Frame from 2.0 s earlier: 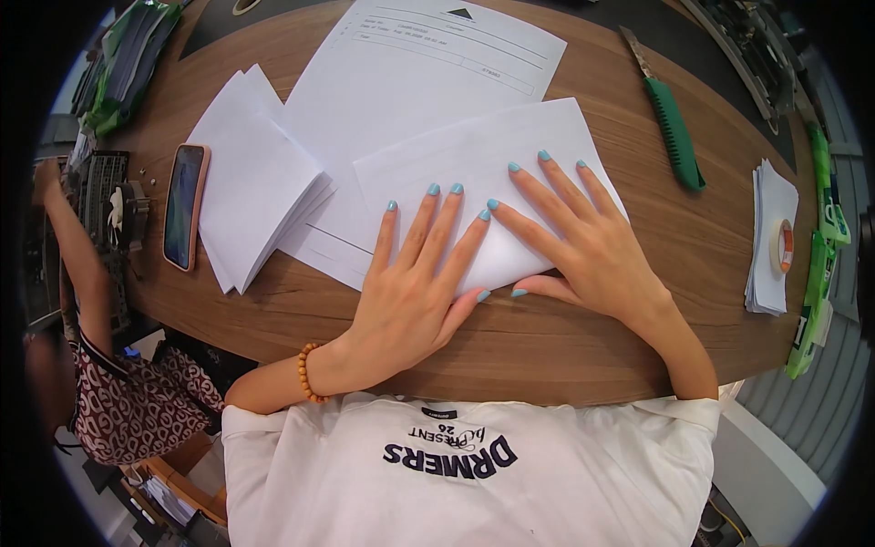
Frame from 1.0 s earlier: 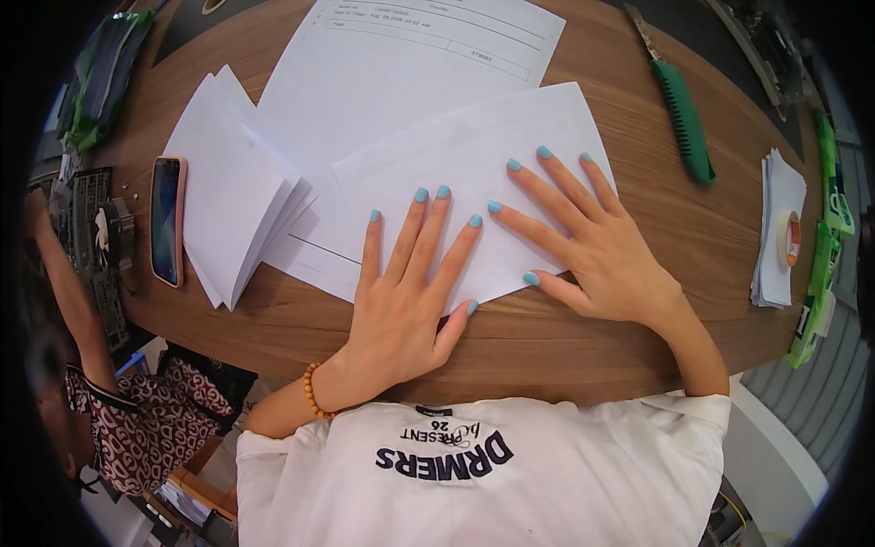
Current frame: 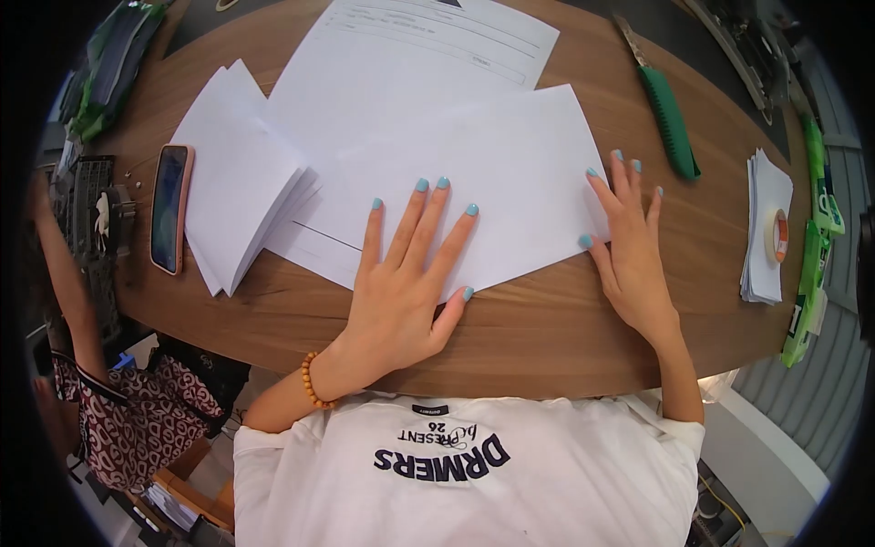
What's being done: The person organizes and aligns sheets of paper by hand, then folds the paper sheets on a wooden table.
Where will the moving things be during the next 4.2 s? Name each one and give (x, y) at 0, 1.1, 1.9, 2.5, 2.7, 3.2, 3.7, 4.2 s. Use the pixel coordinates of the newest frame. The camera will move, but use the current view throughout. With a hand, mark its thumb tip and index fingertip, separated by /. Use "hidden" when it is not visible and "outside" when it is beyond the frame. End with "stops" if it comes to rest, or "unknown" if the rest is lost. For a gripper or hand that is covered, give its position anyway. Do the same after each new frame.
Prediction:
white paper sheet: (468, 189) (470, 203) (276, 91) (238, 168) stops
white paper sheet: (390, 96) (390, 96) (390, 96) (390, 96) (390, 96) (494, 185) (504, 215) (525, 214)
white paper sheet: hidden hidden hidden hidden hidden (337, 179) (379, 210) (482, 274)
smartphone in pink case: (171, 209) (171, 209) (177, 192) (181, 188) (172, 203) (173, 211) stops
left hand: (452, 288)/(466, 214) (437, 316)/(449, 274) (187, 225)/(138, 206) (182, 226)/(140, 208) (178, 237)/(132, 216) (378, 368)/(378, 286) (453, 359)/(429, 302) (440, 366)/(443, 291)
right hand: (603, 235)/(591, 180) (505, 165)/(460, 93) (296, 68)/(305, 44) (233, 133)/(248, 114) (345, 95)/(353, 46) (537, 365)/(534, 335) (560, 406)/(558, 387) (671, 277)/(675, 270)

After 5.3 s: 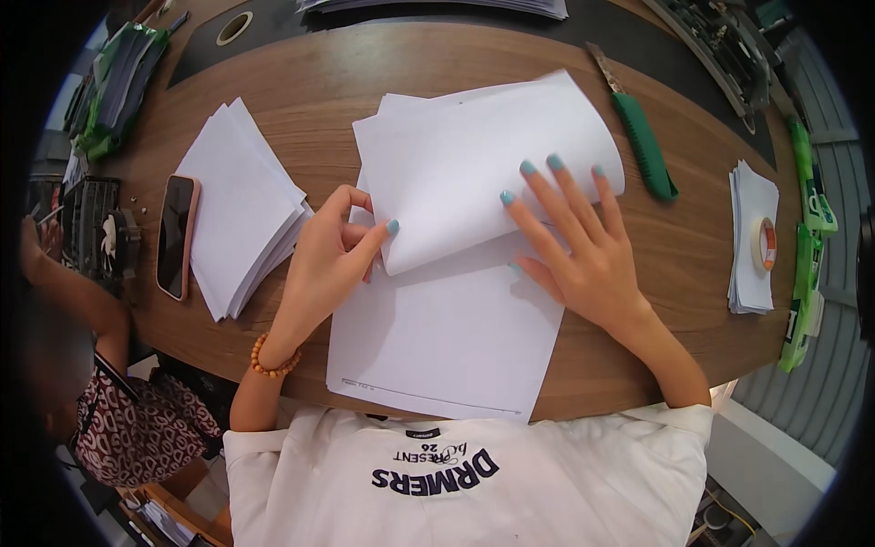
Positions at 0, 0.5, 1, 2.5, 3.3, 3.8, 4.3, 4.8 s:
white paper sheet: (485, 164) (474, 166) (469, 165) (467, 163) (453, 167) (481, 125) (263, 117) (242, 194)
left hand: (390, 229)/(375, 219) (392, 213)/(376, 210) (390, 211)/(374, 210) (507, 325)/(478, 231) (435, 348)/(389, 278) (205, 282)/(171, 240) (187, 233)/(139, 220) (187, 242)/(145, 223)
right hand: (521, 255)/(513, 199) (523, 255)/(509, 219) (522, 248)/(507, 219) (528, 249)/(512, 216) (552, 153)/(545, 103) (542, 77)/(507, 41) (283, 110)/(289, 91) (295, 186)/(272, 120)

